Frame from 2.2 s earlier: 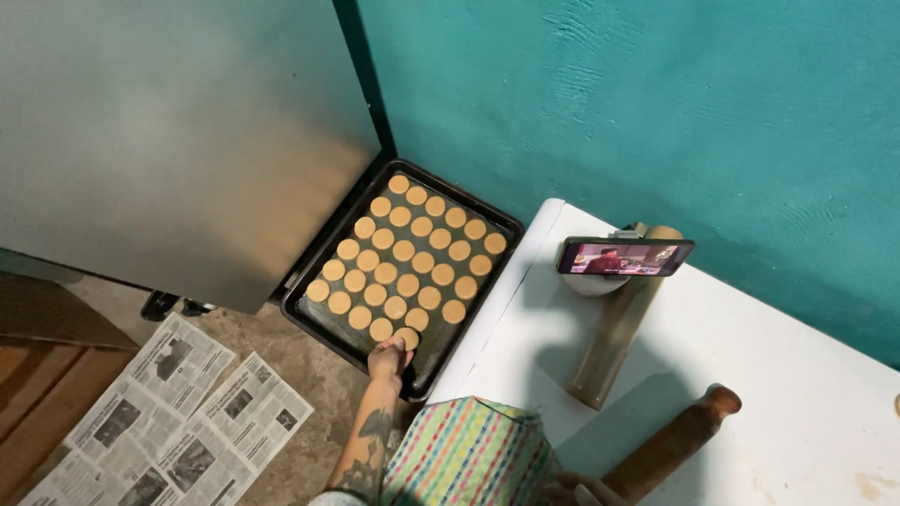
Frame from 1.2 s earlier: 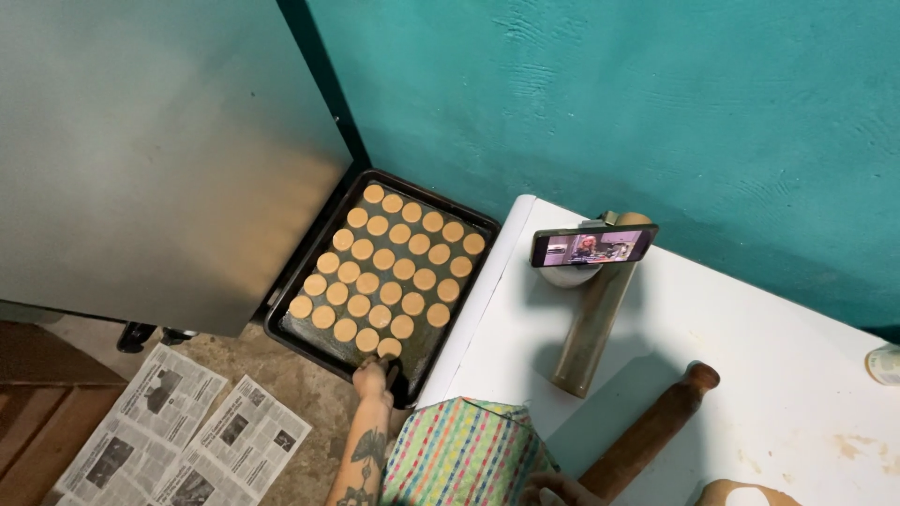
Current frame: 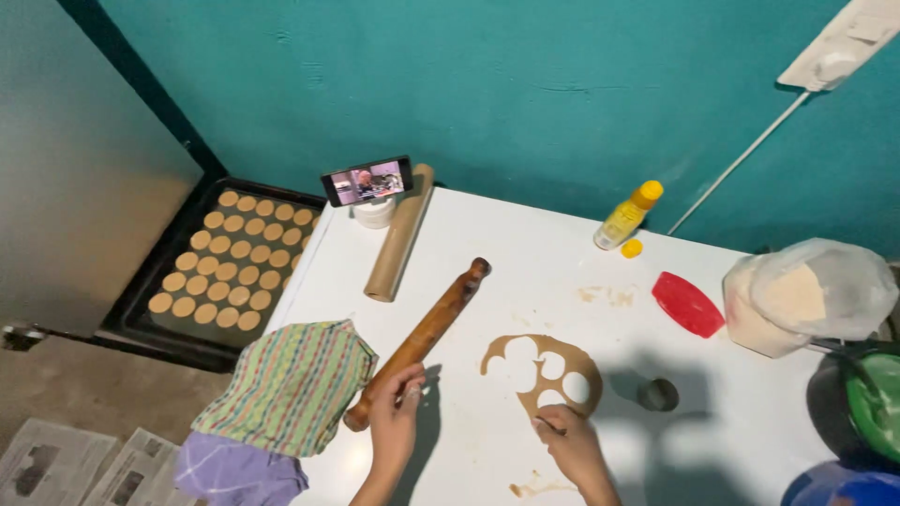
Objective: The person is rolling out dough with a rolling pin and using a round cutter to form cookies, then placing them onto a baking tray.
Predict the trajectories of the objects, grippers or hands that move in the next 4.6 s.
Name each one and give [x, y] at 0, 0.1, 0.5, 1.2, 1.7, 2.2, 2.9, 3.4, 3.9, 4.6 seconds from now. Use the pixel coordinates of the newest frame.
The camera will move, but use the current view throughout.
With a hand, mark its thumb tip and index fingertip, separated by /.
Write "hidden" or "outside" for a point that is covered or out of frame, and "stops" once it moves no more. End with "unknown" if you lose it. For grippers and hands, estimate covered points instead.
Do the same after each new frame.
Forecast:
large piece of brown dough: [546, 374] [544, 375] [551, 383] [525, 376] [541, 391] [574, 418] [620, 426] [574, 382] [697, 433] [611, 419]
left hand: [416, 386]/[416, 365] [454, 390]/[448, 362] [537, 390]/[525, 354] [498, 403]/[499, 391] [521, 383]/[535, 358] [551, 372]/[601, 388] [689, 442]/[676, 396] [574, 345]/[620, 377] [657, 420]/[701, 406] [706, 443]/[653, 439]
right hand: [535, 421]/[542, 418] [568, 415]/[580, 412] [566, 388]/[567, 392] [533, 414]/[533, 355] [575, 396]/[563, 379] [595, 425]/[588, 386] [695, 387]/[612, 375] [645, 419]/[647, 368] [733, 425]/[705, 443] [678, 423]/[598, 410]

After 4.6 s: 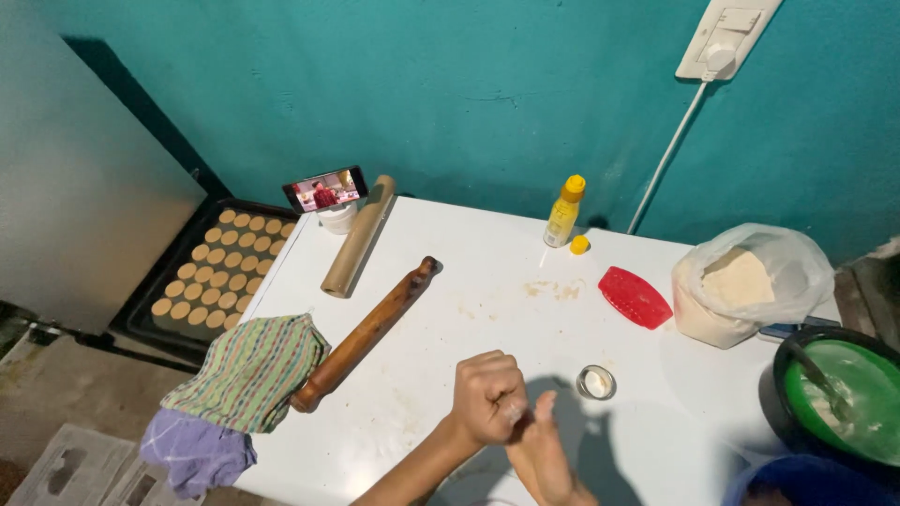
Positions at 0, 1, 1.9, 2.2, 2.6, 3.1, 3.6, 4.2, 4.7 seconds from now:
large piece of brown dough: [499, 398] [532, 437] [557, 414] [507, 422] [474, 389] [525, 422] [496, 384] [490, 409] [502, 376]
left hand: [529, 399]/[510, 406] [546, 468]/[543, 387] [458, 376]/[513, 374] [517, 425]/[519, 369] [478, 358]/[490, 387] [469, 370]/[496, 375] [405, 363]/[422, 362] [414, 367]/[429, 365] [648, 199]/[676, 180]
right hand: [553, 398]/[495, 392] [580, 370]/[510, 362] [526, 386]/[532, 405] [594, 377]/[511, 363] [517, 407]/[500, 392] [533, 387]/[513, 411] [477, 382]/[481, 358] [449, 402]/[485, 358] [402, 298]/[354, 292]

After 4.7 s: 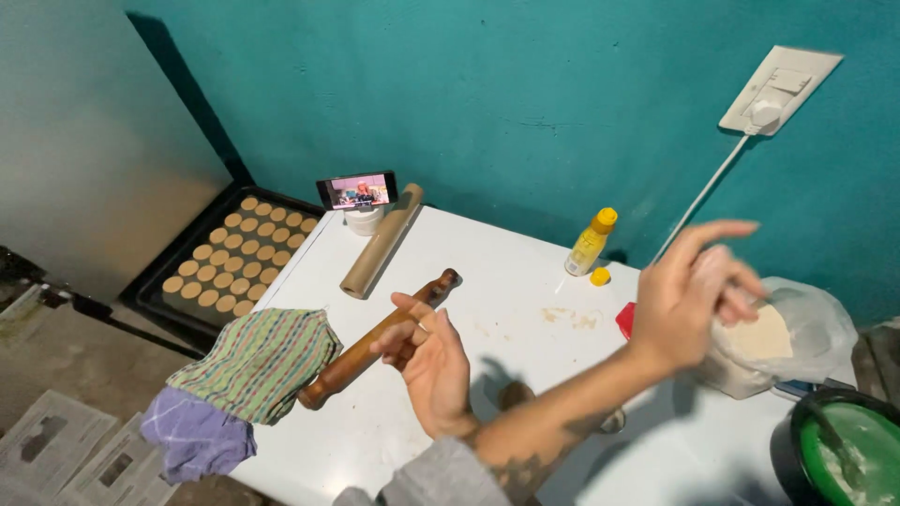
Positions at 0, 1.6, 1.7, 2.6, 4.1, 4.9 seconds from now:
wooden rolling pin: [378, 340] [378, 340] [378, 340] [378, 340] [498, 394] [501, 385]
yellow spray can cap: [600, 275] [600, 275] [600, 275] [599, 222] [607, 221] [607, 221]
right hand: [441, 311]/[391, 297] [743, 251]/[726, 247] [653, 257]/[647, 254] [588, 226]/[604, 207] [523, 418]/[553, 385] [541, 397]/[565, 369]

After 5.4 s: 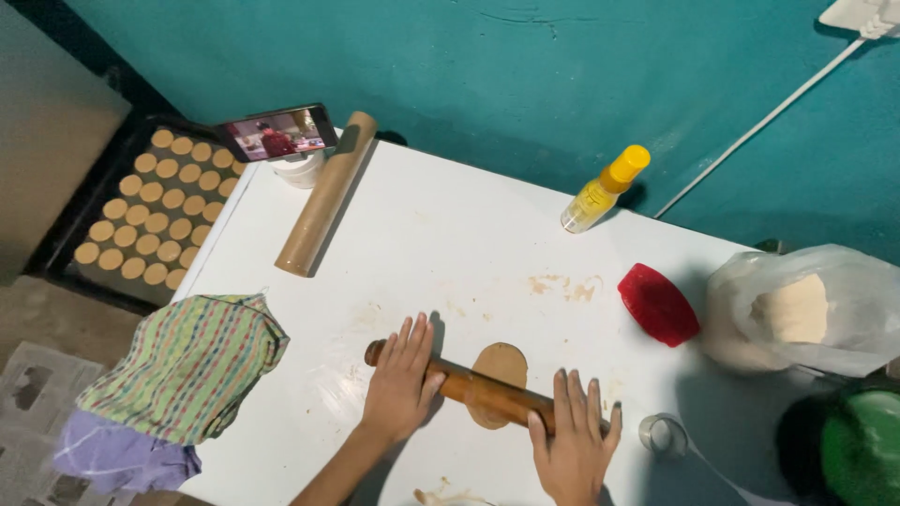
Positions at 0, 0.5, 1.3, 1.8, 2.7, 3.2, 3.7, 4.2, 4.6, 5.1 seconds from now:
large piece of brown dough: [496, 384] [496, 384] [500, 398] [476, 403] [482, 393] [482, 393] [482, 393] [482, 393] [479, 397] [487, 399]
wooden rolling pin: [488, 394] [484, 432] [331, 407] [295, 387] [471, 394] [474, 401] [487, 402] [395, 368] [336, 336] [338, 337]
left hand: [440, 369]/[425, 321] [428, 444]/[422, 389] [313, 473]/[288, 440] [301, 458]/[274, 430] [443, 382]/[428, 322] [433, 376]/[426, 333] [455, 374]/[435, 316] [374, 421]/[353, 388] [348, 381]/[306, 350] [476, 375]/[477, 347]
right hand: [535, 416]/[567, 377] [528, 472]/[557, 426] [503, 376]/[519, 355] [501, 413]/[509, 403] [515, 417]/[543, 378] [518, 426]/[548, 391] [525, 411]/[574, 369] [546, 422]/[558, 396] [517, 396]/[532, 387] [514, 395]/[526, 388]

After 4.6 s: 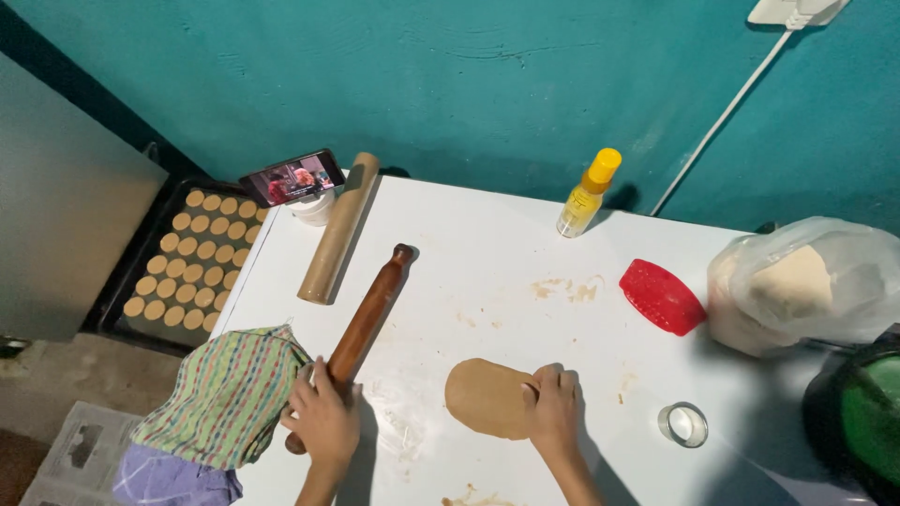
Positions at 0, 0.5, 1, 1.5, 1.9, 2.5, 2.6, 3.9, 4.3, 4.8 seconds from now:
large piece of brown dough: [492, 398] [500, 398] [485, 410] [484, 418] [496, 468] [513, 454] [518, 425] [522, 398] [522, 410] [546, 449]
left hand: [365, 388]/[325, 361] [482, 371]/[480, 345] [471, 379]/[475, 363] [467, 422]/[488, 361] [455, 469]/[466, 446] [485, 463]/[490, 433] [482, 433]/[483, 396] [510, 420]/[509, 403] [513, 441]/[516, 405] [532, 488]/[548, 460]
right hand: [524, 389]/[537, 379] [521, 388]/[532, 381] [508, 413]/[511, 409] [502, 441]/[503, 421] [535, 438]/[520, 426] [562, 454]/[563, 425] [570, 435]/[575, 410] [541, 431]/[550, 416] [535, 447]/[536, 429] [567, 459]/[557, 416]

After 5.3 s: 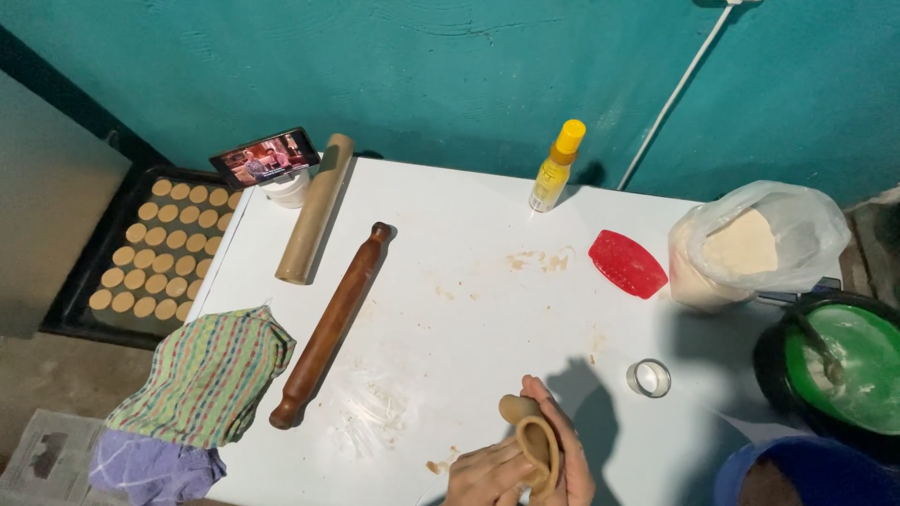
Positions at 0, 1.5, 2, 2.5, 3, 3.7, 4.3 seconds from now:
large piece of brown dough: [534, 443] [519, 453] [524, 410] [472, 380] [494, 394] [484, 367] [482, 364]
left hand: [522, 465]/[529, 454] [449, 386]/[549, 398] [512, 421]/[508, 362] [427, 342]/[485, 361] [450, 371]/[464, 369] [390, 369]/[395, 356] [345, 364]/[312, 351]
right hand: [550, 438]/[542, 399] [485, 439]/[496, 394] [593, 382]/[517, 374] [467, 397]/[492, 344] [474, 382]/[484, 384] [451, 396]/[489, 338] [478, 387]/[498, 328]

